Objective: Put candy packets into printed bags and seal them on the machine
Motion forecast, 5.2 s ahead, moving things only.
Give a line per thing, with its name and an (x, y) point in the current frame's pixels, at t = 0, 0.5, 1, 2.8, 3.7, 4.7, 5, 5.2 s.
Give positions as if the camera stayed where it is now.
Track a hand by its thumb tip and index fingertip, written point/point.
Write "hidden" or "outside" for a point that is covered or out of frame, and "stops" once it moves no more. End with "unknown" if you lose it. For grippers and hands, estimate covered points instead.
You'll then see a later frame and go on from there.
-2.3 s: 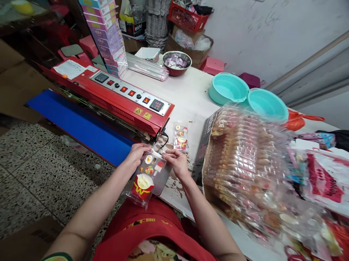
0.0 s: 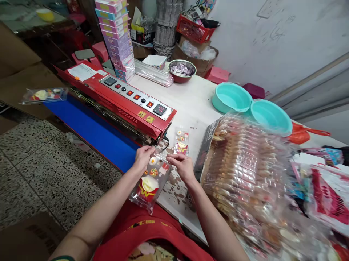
clear candy bag with red fries print: (151, 179) (138, 168) hidden hidden hidden hidden hidden hidden
clear candy bag with red fries print: hidden hidden hidden (113, 137) (65, 103) hidden hidden hidden
clear candy bag with red fries print: hidden hidden hidden hidden (162, 171) (117, 150) (105, 130) (105, 130)
left hand: (158, 146)/(155, 150) (146, 145)/(142, 143) unknown
right hand: (167, 157)/(168, 156) (157, 144)/(160, 145) (239, 132)/(240, 130) (241, 128)/(242, 124) (177, 152)/(179, 151) (209, 127)/(217, 123) (240, 123)/(241, 123) (243, 122)/(248, 124)

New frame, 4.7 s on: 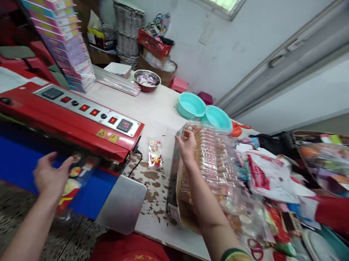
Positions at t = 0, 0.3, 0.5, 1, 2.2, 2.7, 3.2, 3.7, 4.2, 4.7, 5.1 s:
clear candy bag with red fries print: (72, 185) (47, 163) (47, 163) (47, 163) hidden hidden hidden hidden hidden hidden hidden
clear candy bag with red fries print: hidden hidden (200, 132) (171, 236) hidden hidden outside outside hidden hidden hidden
clear candy bag with red fries print: hidden hidden hidden hidden hidden (209, 127) (160, 194) (139, 200) (137, 209) (119, 216) (98, 198)
left hand: (76, 156)/(61, 154) (95, 177)/(90, 173) (125, 181)/(124, 175) (160, 162)/(157, 160) unknown
right hand: (177, 137)/(183, 132) (201, 129)/(201, 129) (202, 130)/(206, 132) (175, 172)/(175, 172) (201, 127)/(205, 120) (212, 122)/(213, 125) (176, 161)/(175, 161) (157, 169)/(158, 169) (157, 176)/(158, 176) (139, 177)/(144, 175) (127, 161)/(134, 161)

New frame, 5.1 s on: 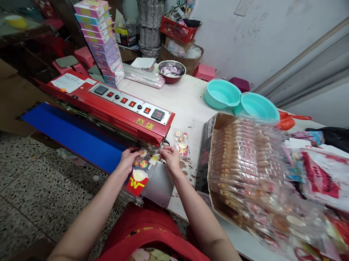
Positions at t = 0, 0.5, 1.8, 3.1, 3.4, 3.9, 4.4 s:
clear candy bag with red fries print: (141, 175) (108, 155) hidden hidden hidden hidden hidden
clear candy bag with red fries print: hidden hidden outside (239, 257) (172, 208) (145, 177) (125, 161)
left hand: (144, 151)/(139, 149) (140, 148)/(132, 139) (252, 222)/(255, 222) (195, 179)/(186, 160) (167, 158)/(163, 159) (148, 153)/(144, 150) (179, 166)/(179, 156)
right hand: (160, 147)/(165, 148) (200, 209)/(200, 206) (276, 239)/(276, 229) (214, 176)/(213, 177) (178, 168)/(180, 168) (160, 148)/(167, 148) (250, 198)/(254, 192)

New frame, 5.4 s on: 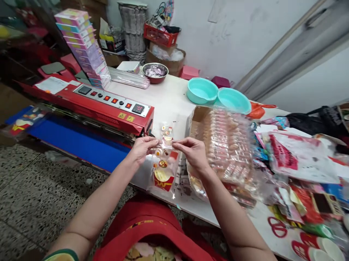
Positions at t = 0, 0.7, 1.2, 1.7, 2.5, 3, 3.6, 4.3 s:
clear candy bag with red fries print: (165, 169) (125, 161) (99, 146) (99, 146) (99, 146) hidden hidden hidden
clear candy bag with red fries print: hidden hidden (201, 184) (209, 189) (154, 175) (127, 162) hidden hidden
clear candy bag with red fries print: hidden hidden hidden hidden hidden hidden (211, 170) (230, 171)
left hand: (161, 140)/(159, 141) (130, 143)/(127, 142) (139, 148)/(134, 141) (198, 186)/(200, 185) (156, 143)/(153, 145) (130, 143)/(126, 142) (191, 166)/(194, 159) (224, 158)/(217, 155)
right hand: (174, 144)/(176, 144) (143, 136)/(147, 139) (193, 196)/(197, 189) (220, 205)/(222, 201) (164, 148)/(168, 146) (140, 136)/(146, 136) (232, 187)/(231, 183) (244, 170)/(244, 171)

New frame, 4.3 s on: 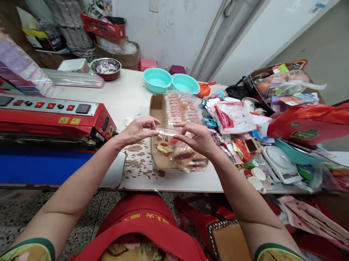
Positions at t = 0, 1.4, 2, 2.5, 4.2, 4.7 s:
clear candy bag with red fries print: hidden hidden (197, 166) (210, 161) hidden hidden
left hand: (160, 132)/(156, 132) (113, 146)/(106, 139) (183, 169)/(186, 160) (199, 163)/(191, 159) unknown
right hand: (174, 136)/(177, 138) (154, 168)/(156, 162) (216, 176)/(220, 168) (215, 167)/(217, 168) (155, 177)/(157, 171) (205, 171)/(208, 167)

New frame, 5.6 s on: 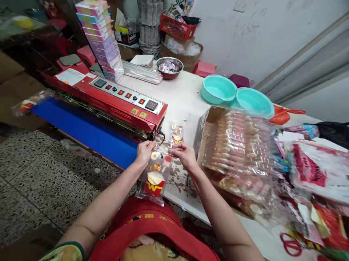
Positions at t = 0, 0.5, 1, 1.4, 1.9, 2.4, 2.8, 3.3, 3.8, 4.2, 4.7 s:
clear candy bag with red fries print: (156, 176) (136, 159) hidden hidden hidden hidden hidden hidden hidden hidden hidden
bunch of clear candy bags: hidden hidden (264, 199) (266, 205) (245, 191) (230, 182) (231, 181) (237, 184) (244, 199) stops
clear candy bag with red fries print: hidden hidden hidden hidden hidden hidden hidden (233, 194) (242, 186) (166, 179) (147, 162)
left hand: (157, 141)/(156, 146) (140, 139)/(136, 137) (164, 147)/(159, 137) (246, 204)/(247, 186) (228, 183)/(234, 173) (228, 171)/(229, 170) (221, 172)/(220, 166) (225, 195)/(223, 194) (231, 198)/(225, 175) (154, 185)/(158, 175) (128, 157)/(128, 154)
right hand: (168, 150)/(173, 148) (152, 135)/(158, 136) (229, 210)/(239, 206) (324, 256)/(348, 254) (253, 205)/(269, 179) (228, 188)/(249, 178) (240, 199)/(241, 193) (244, 208)/(247, 210) (295, 181)/(285, 182) (201, 162)/(195, 173) (166, 159)/(168, 161)

